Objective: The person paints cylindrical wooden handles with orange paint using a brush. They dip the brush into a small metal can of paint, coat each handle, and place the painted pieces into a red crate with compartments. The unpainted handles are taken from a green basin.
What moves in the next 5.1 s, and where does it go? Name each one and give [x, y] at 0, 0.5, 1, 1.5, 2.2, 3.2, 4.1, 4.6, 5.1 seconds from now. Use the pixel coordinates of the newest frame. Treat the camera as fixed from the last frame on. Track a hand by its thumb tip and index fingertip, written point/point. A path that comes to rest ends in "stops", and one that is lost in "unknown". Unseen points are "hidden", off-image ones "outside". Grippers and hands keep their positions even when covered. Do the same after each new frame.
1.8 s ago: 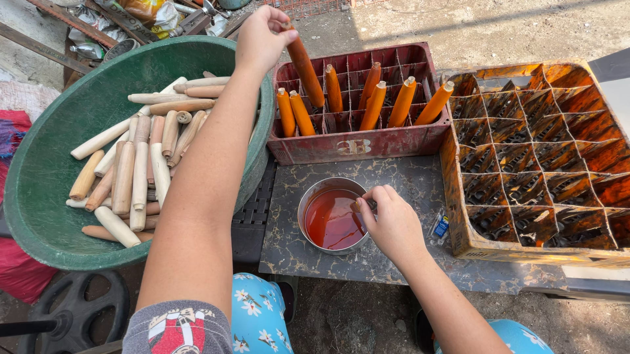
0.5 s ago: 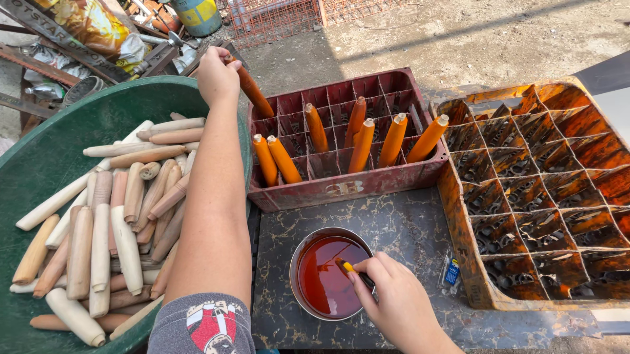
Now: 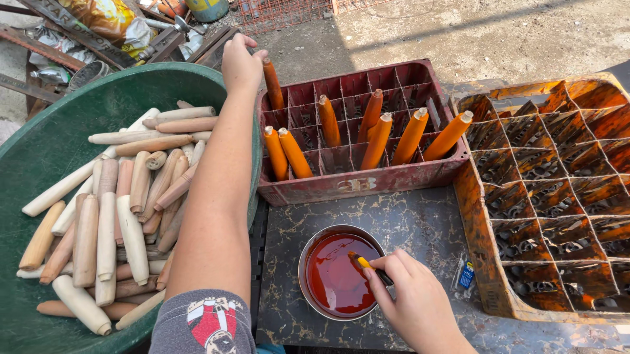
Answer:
cylindrical wooden handle: hidden [203, 216] [187, 230] [143, 223] [355, 264] [339, 295] [288, 268] [315, 274] [298, 265]
yellow-handled paintbrush: [365, 264] [367, 283] [354, 295] [358, 304] [352, 287] [357, 288] [387, 264] [370, 252] [383, 254]
left hand: [264, 54]/[250, 46] [171, 154]/[169, 145] [202, 234]/[188, 243] [97, 251]/[114, 242] [322, 303]/[321, 279] [351, 279]/[349, 261] [259, 255]/[260, 241] [282, 262]/[282, 246] [269, 255]/[270, 241]
right hand: [368, 275]/[376, 266] [374, 288]/[382, 281] [360, 296]/[370, 289] [357, 299]/[370, 292] [354, 276]/[363, 267] [337, 294]/[348, 270] [408, 255]/[405, 251] [420, 245]/[402, 247] [425, 243]/[413, 243]

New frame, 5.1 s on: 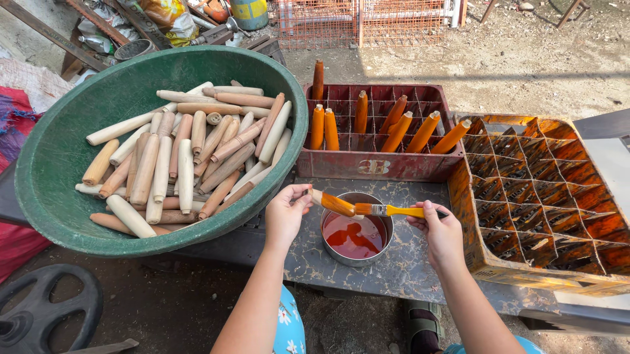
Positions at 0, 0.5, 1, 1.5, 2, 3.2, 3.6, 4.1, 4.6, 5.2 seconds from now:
cylindrical wooden handle: [334, 204] [333, 207] [333, 202] [342, 204] [335, 206] [332, 202] [334, 203] [353, 212] [341, 203] [337, 210]
yellow-handled paintbrush: [396, 210] [397, 217] [394, 215] [384, 220] [380, 232] [390, 228] [392, 214] [385, 209] [392, 214] [401, 210]
left hand: [310, 195]/[311, 185] [309, 194]/[308, 186] [309, 191]/[308, 186] [322, 193]/[320, 187] [319, 193]/[312, 196] [302, 185]/[300, 190] [311, 188]/[311, 186] [330, 196]/[330, 193] [323, 193]/[323, 187] [328, 198]/[333, 190]
right hand: [431, 201]/[419, 205] [420, 205]/[411, 209] [407, 209]/[405, 211] [398, 213]/[396, 216] [385, 220]/[389, 222] [401, 220]/[402, 224] [425, 207]/[417, 210] [422, 205]/[411, 208] [418, 204]/[411, 207] [437, 203]/[425, 206]

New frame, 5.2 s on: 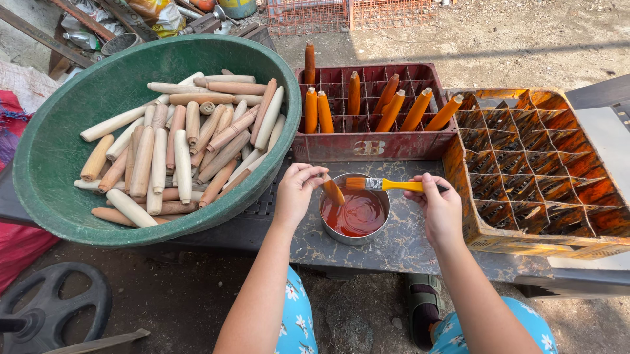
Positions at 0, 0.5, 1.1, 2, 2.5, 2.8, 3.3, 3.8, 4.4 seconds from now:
cylindrical wooden handle: [332, 189] [347, 192] [343, 190] [338, 190] stops
yellow-handled paintbrush: [394, 185] [386, 187] [389, 184] [383, 202] [376, 194] [379, 197] [379, 190] [386, 199] [375, 198]
left hand: [322, 178]/[326, 170] [325, 177]/[333, 171] [330, 181]/[331, 171] [321, 177]/[318, 169] [324, 178]/[322, 171] [322, 177]/[321, 171] [324, 179]/[323, 171] [311, 177]/[312, 167] [314, 178]/[315, 168]
right hand: [428, 175]/[417, 179] [420, 179]/[409, 183] [423, 176]/[413, 181] [389, 193]/[392, 196] [388, 185]/[387, 188] [385, 186]/[389, 189] [398, 185]/[394, 189] [403, 188]/[398, 193] [382, 193]/[385, 195]

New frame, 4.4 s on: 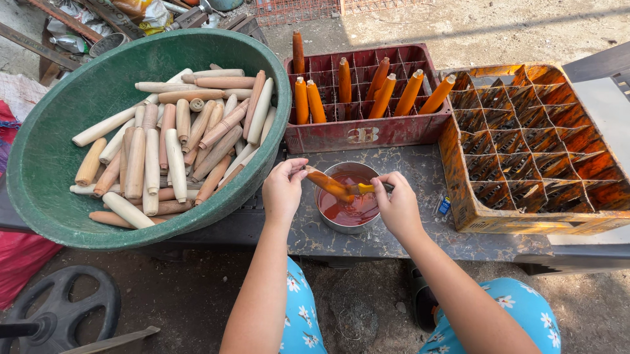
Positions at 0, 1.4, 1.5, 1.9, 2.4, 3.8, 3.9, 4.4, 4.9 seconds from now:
cylindrical wooden handle: [330, 185] [342, 179] [337, 178] [321, 179] [337, 185] [335, 188] [335, 187] [337, 190] [336, 195]
yellow-handled paintbrush: [368, 188] [377, 176] [383, 177] [377, 191] [384, 172] [384, 189] [386, 187] [377, 183] [372, 183]
left hand: [305, 171]/[305, 161] [324, 170]/[322, 165] [317, 168]/[316, 163] [297, 165]/[300, 159] [309, 166]/[306, 154] [311, 171]/[309, 158] [313, 171]/[309, 159] [315, 173]/[314, 157] [312, 175]/[309, 149]
right hand: [374, 182]/[378, 184] [402, 166]/[396, 172] [405, 164]/[400, 169] [372, 186]/[379, 187] [417, 158]/[409, 164] [403, 172]/[399, 178] [403, 171]/[401, 177] [387, 177]/[389, 180] [405, 169]/[394, 176]

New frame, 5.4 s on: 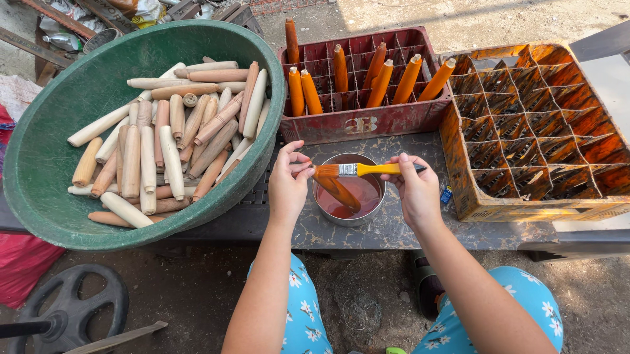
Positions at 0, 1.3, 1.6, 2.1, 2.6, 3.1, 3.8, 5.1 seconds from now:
cylindrical wooden handle: [336, 190] [324, 183] [323, 184] [333, 194] [333, 192] [320, 176] [316, 174] [330, 165]
yellow-handled paintbrush: [369, 170] [377, 189] [377, 184] [377, 173] [377, 189] [379, 185] [376, 183] [388, 174]
left hand: [312, 169]/[302, 143] [294, 160]/[289, 156] [293, 165]/[291, 154] [306, 175]/[312, 153] [307, 172]/[312, 149] [293, 157]/[292, 155] [290, 156]/[285, 159] [312, 141]/[306, 140]
right hand: [406, 156]/[398, 162] [386, 176]/[389, 181] [378, 182]/[383, 183] [408, 157]/[399, 163] [391, 171]/[387, 178] [385, 175]/[389, 178] [383, 173]/[386, 175] [403, 161]/[401, 165]

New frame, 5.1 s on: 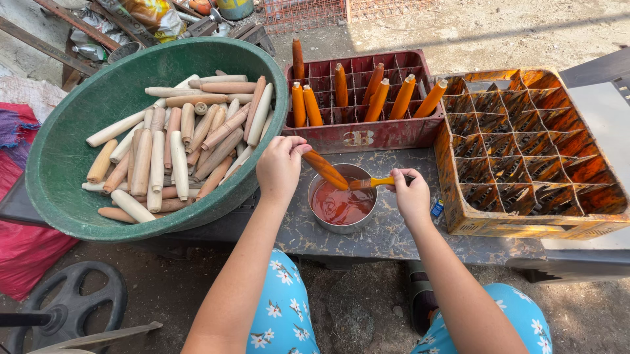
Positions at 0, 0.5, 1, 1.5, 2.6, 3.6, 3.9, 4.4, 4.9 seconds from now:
cylindrical wooden handle: [324, 168] [324, 168] [324, 170] [319, 164] [316, 175] [310, 171] [321, 169] [308, 163] [309, 169]
yellow-handled paintbrush: [381, 182] [384, 182] [371, 188] [362, 197] [378, 176] [375, 180] [363, 180] [374, 187] [372, 191]
left hand: [308, 146]/[303, 145] [310, 146]/[304, 144] [309, 145]/[304, 144] [294, 136]/[289, 136] [306, 141]/[294, 145] [290, 136]/[282, 143] [295, 133]/[287, 141] [282, 132]/[274, 139] [285, 144]/[282, 141]
right hand: [395, 170]/[394, 174] [411, 172]/[401, 177] [379, 186]/[380, 184] [366, 207]/[363, 198] [404, 171]/[395, 169] [403, 174]/[393, 174] [393, 176]/[382, 174] [398, 182]/[390, 181] [396, 183]/[387, 183]

